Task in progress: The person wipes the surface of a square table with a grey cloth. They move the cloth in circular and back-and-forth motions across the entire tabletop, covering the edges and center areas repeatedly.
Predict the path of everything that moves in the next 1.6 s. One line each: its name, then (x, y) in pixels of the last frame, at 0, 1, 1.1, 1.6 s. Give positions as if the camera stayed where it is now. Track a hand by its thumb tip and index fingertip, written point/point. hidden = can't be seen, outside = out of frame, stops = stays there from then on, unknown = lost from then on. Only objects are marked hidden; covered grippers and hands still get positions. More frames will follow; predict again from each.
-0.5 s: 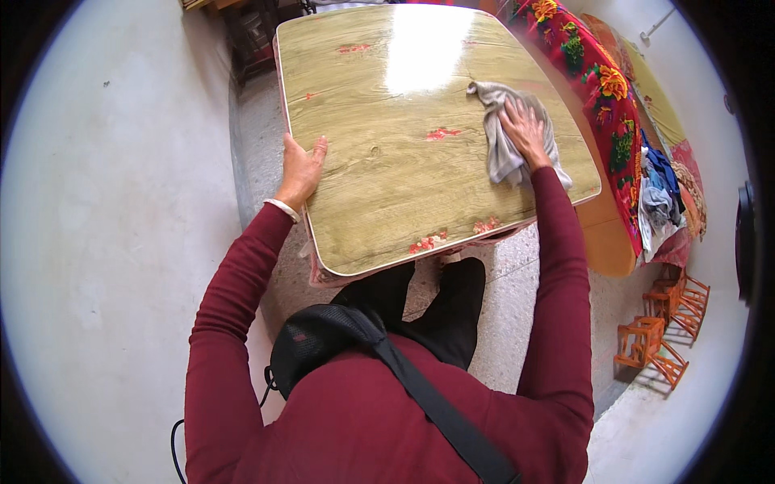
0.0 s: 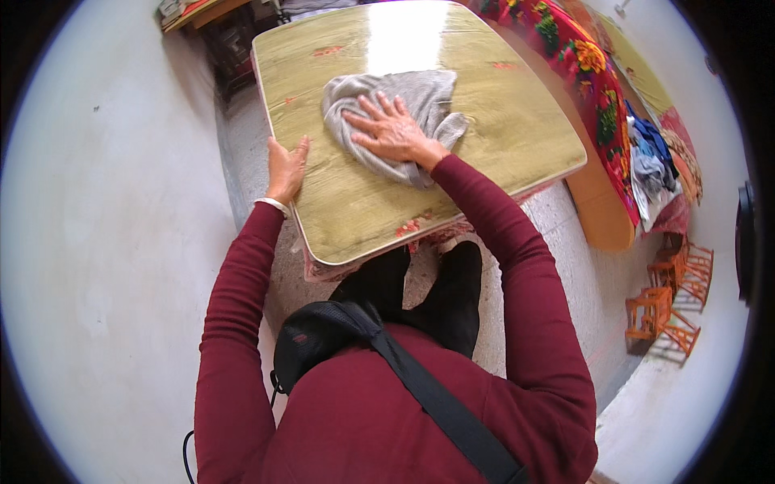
grey cloth: (392, 123) (536, 143) (530, 147) (532, 149)
left hand: (307, 137)/(282, 136) (287, 141)/(272, 139) (284, 148)/(265, 141) (443, 147)/(445, 107)
right hand: (353, 138)/(347, 111) (535, 132)/(537, 112) (528, 142)/(531, 118) (529, 308)/(537, 301)

